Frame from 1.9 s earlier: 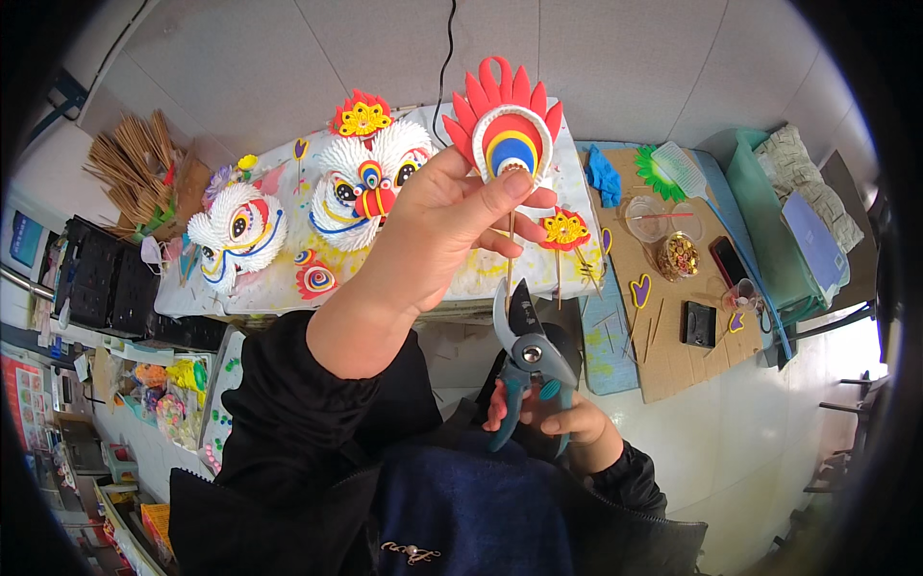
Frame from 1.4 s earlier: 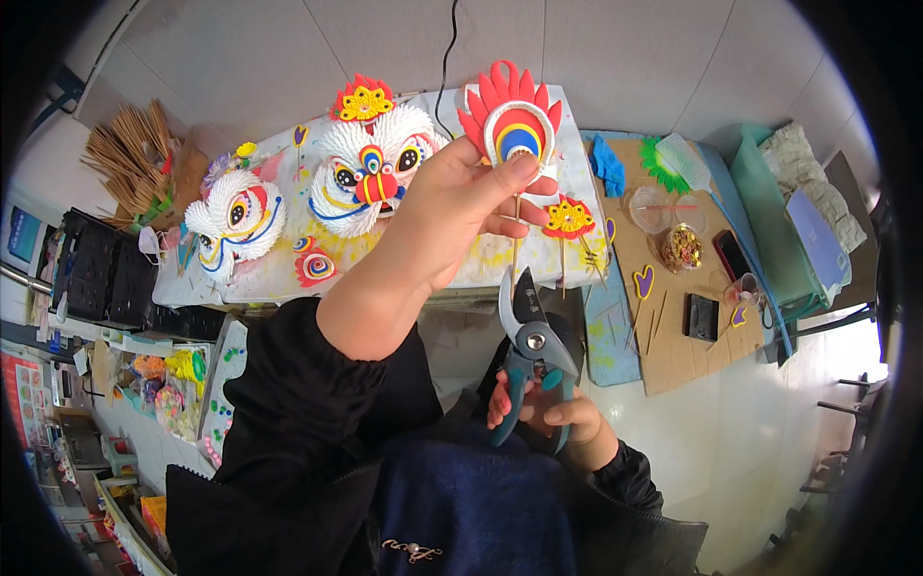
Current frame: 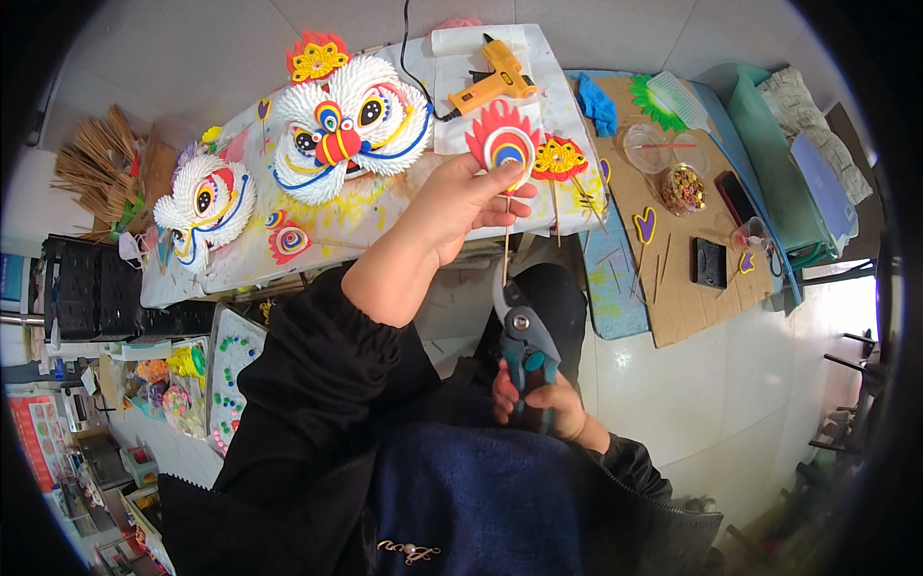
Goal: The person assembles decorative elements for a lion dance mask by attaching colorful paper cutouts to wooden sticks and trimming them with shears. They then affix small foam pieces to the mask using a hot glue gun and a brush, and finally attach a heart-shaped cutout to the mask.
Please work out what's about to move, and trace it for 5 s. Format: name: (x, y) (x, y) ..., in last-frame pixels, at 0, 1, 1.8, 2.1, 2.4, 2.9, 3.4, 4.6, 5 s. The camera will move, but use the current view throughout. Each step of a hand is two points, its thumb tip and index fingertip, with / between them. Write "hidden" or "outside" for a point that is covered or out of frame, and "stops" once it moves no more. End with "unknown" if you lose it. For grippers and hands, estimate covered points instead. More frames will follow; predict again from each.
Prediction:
red flame-edged ear ornament on a stick: (505, 143) (470, 153) stops
red flame-edged ear ornament on a stick: (290, 240) (290, 240) (288, 246) (289, 246) (292, 245) (316, 256) (314, 260) (257, 194) (265, 184)
teal-handled pruning shears: (522, 331) (504, 314) (412, 294) (413, 301) (405, 304) (370, 298) (373, 305) (388, 327) (389, 346)
left hand: (516, 161)/(515, 169) (280, 253)/(279, 258) (286, 269)/(281, 253) (293, 275)/(307, 277) (324, 272)/(324, 271) (349, 289)/(349, 274) (322, 265)/(328, 262) (260, 212)/(272, 197) (267, 205)/(281, 188)
right hand: (540, 398)/(497, 361) (518, 388)/(475, 340) (446, 353)/(406, 325) (448, 358)/(407, 334) (442, 360)/(401, 337) (405, 335)/(372, 320) (406, 346)/(375, 327) (434, 379)/(380, 364) (431, 409)/(377, 384)

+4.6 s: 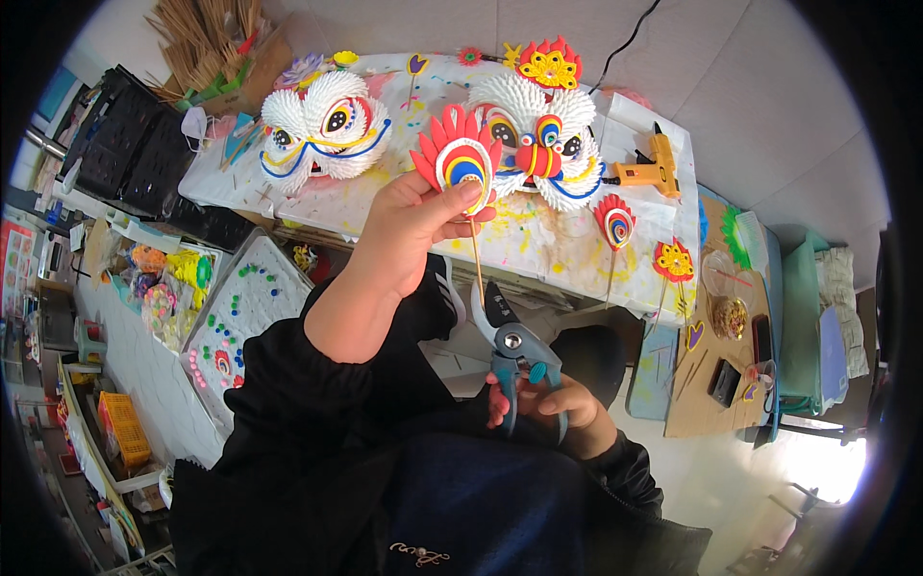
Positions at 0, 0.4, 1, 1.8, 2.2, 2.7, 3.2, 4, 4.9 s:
red flame-edged ear ornament on a stick: (616, 222) (616, 222) (616, 222) (616, 222) (616, 222) (616, 222) (616, 222) (616, 226) (712, 234)
red flame-edged ear ornament on a stick: (459, 160) (487, 159) (529, 165) (452, 202) (461, 203) (416, 142) (424, 143) (388, 178) (350, 155)
teal-handled pruning shears: (516, 348) (518, 369) (668, 418) (696, 380) (704, 378) (704, 378) (704, 378) (704, 378) hidden
white lion mask with red nose and yellow crown: (531, 140) (531, 140) (531, 140) (531, 140) (531, 140) (524, 141) (519, 167) (512, 189) (512, 189)
left hand: (470, 184)/(475, 173) (502, 188)/(506, 175) (541, 223)/(548, 190) (461, 222)/(461, 206) (461, 228)/(461, 207) (413, 148)/(421, 134) (419, 144)/(429, 135) (382, 189)/(388, 171) (361, 167)/(350, 136)
right hand: (549, 411)/(490, 379) (540, 437)/(485, 398) (647, 455)/(644, 419) (682, 395)/(712, 389) (654, 285)/(668, 273) (610, 163)/(603, 168) (600, 195)/(581, 199) (614, 229)/(642, 215) (720, 229)/(714, 213)

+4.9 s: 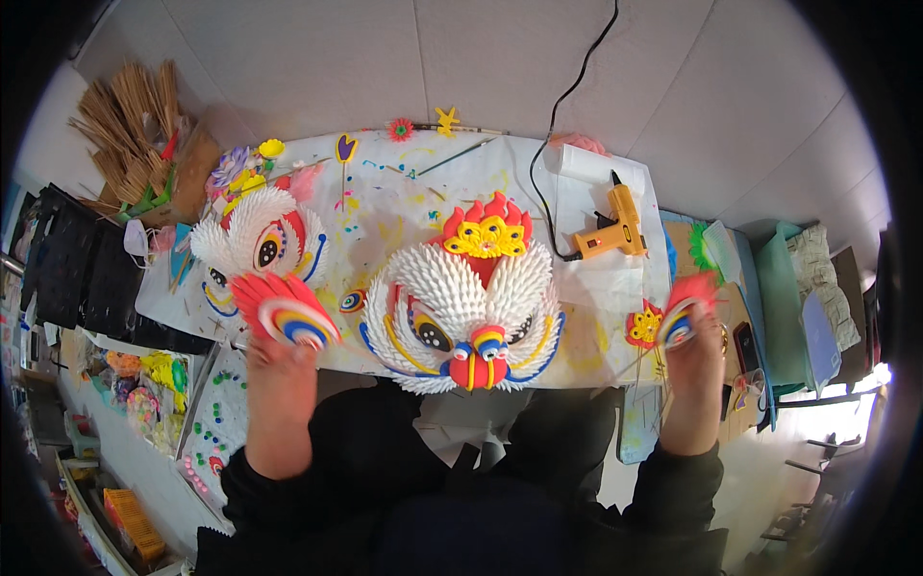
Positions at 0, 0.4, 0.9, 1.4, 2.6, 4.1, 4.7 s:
red flame-edged ear ornament on a stick: (687, 311) (650, 183) (608, 201) (606, 186) (607, 205) (592, 220) (583, 222)
red flame-edged ear ornament on a stick: (287, 314) (330, 160) (374, 196) (373, 191) (368, 209) (389, 218) (392, 218)
left hand: (301, 330)/(282, 287) (350, 185)/(339, 155) (397, 228)/(383, 183) (399, 227)/(385, 184) (391, 240)/(380, 192) (411, 248)/(403, 202) (415, 247)/(406, 206)
right hand: (695, 307)/(688, 284) (666, 182)/(662, 161) (617, 197)/(607, 175) (602, 196)/(589, 171) (599, 224)/(595, 199) (583, 238)/(582, 212) (572, 242)/(568, 219)

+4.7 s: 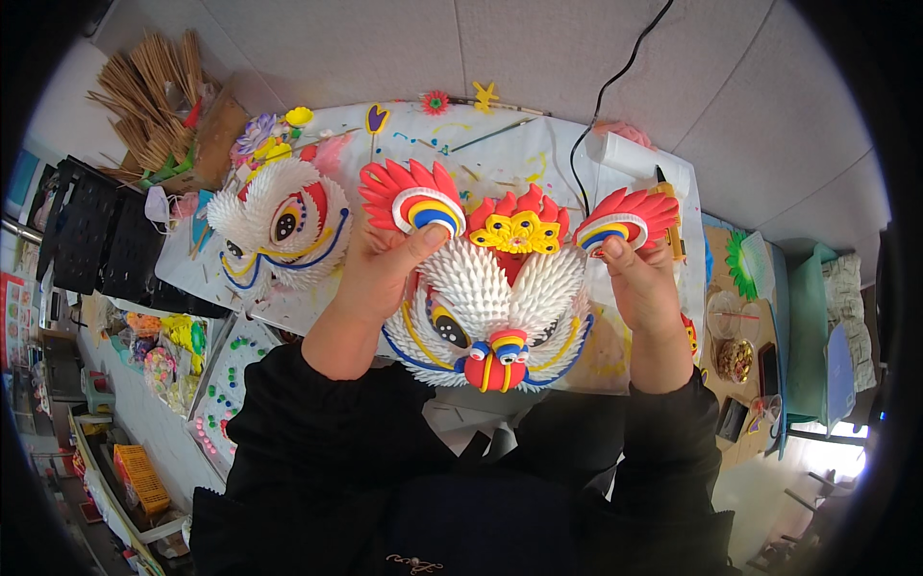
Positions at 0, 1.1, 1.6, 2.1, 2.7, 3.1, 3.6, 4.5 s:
left hand: (439, 234)/(431, 188) (443, 233)/(441, 198) (430, 218)/(431, 186) (436, 227)/(438, 197) (394, 195)/(408, 169) (312, 329)/(315, 303) (347, 330)/(339, 308) (259, 398)/(252, 395)
right hand: (611, 244)/(608, 217) (592, 243)/(590, 222) (599, 243)/(596, 218) (594, 244)/(593, 222) (636, 225)/(618, 190) (663, 392)/(643, 394) (593, 398)/(591, 367) (471, 426)/(481, 398)

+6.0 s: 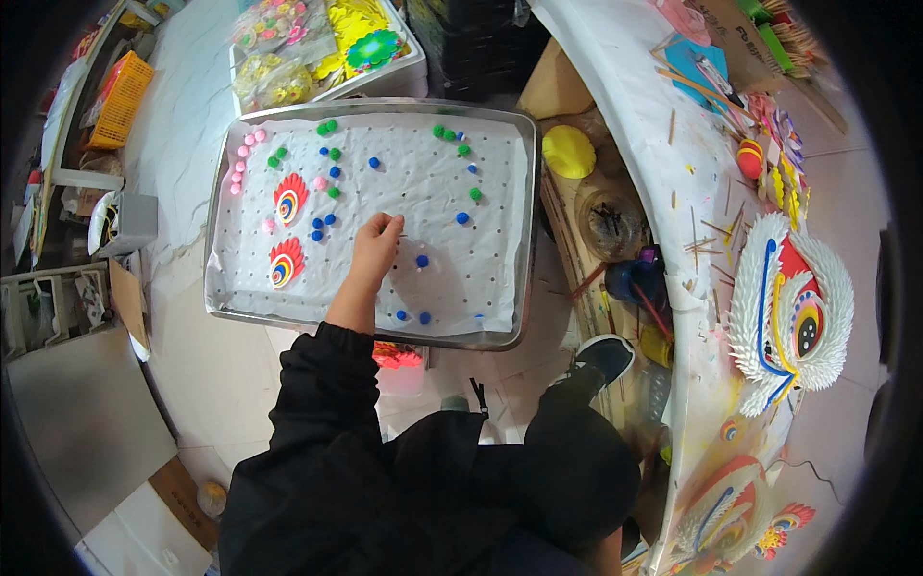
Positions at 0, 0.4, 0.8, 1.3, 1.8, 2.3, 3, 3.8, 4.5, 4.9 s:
small green foam ball: hidden (319, 268) (387, 339) (565, 491) outside (754, 547) stops
small blue foam ball: (316, 235) (316, 235) (313, 234) (624, 519) (705, 551) (742, 561) (744, 559) (741, 560) (740, 562) (734, 568)
left hand: (400, 222)/(398, 231) (333, 260)/(325, 257) (321, 237)/(308, 234) (579, 492)/(603, 480) outside (748, 545)/(760, 544) (750, 541)/(763, 541) (753, 536)/(759, 533) (750, 540)/(757, 536) (749, 543)/(759, 541)

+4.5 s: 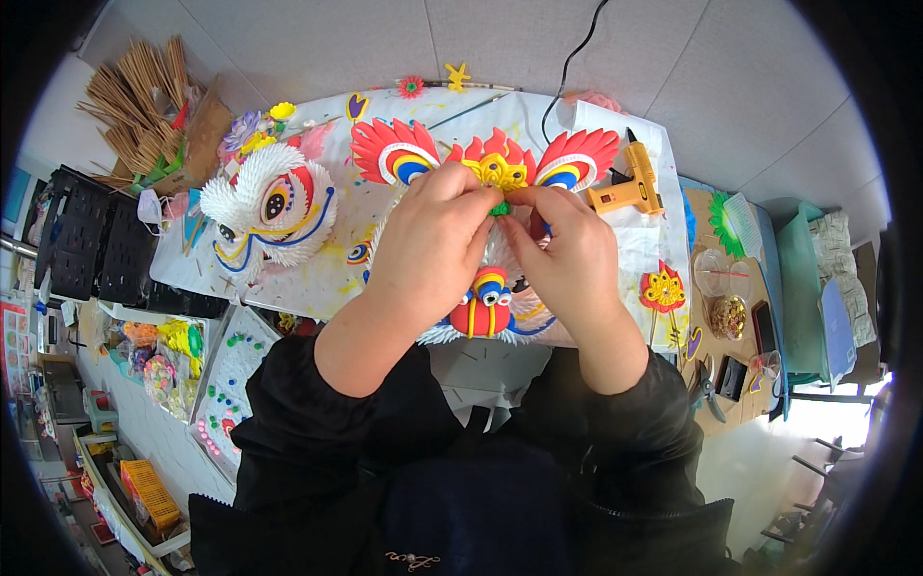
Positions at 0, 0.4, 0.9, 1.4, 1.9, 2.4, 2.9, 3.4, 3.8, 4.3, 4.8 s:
small green foam ball: hidden hidden hidden (479, 206) (478, 206) (478, 206) (478, 206) (478, 206) (481, 204) (484, 203) (436, 193)
small blue foam ball: (548, 229) (561, 241) (578, 258) (591, 271) (594, 272) (527, 246) (489, 226) stops
left hand: (481, 223)/(489, 203) (495, 219)/(501, 197) (489, 219)/(501, 194) (460, 207)/(475, 187) (416, 218)/(418, 200) (443, 236)/(445, 207) (448, 240)/(448, 212) (449, 238)/(449, 211) (468, 235)/(478, 196) (472, 221)/(480, 192) (426, 213)/(428, 178)
right hand: (512, 223)/(520, 203) (516, 224)/(520, 205) (546, 240)/(548, 223) (562, 257)/(564, 240) (567, 258)/(570, 245) (525, 266)/(537, 229) (508, 246)/(505, 222) (510, 243)/(509, 223) (509, 242)/(511, 220) (504, 239)/(509, 223) (535, 218)/(521, 192)

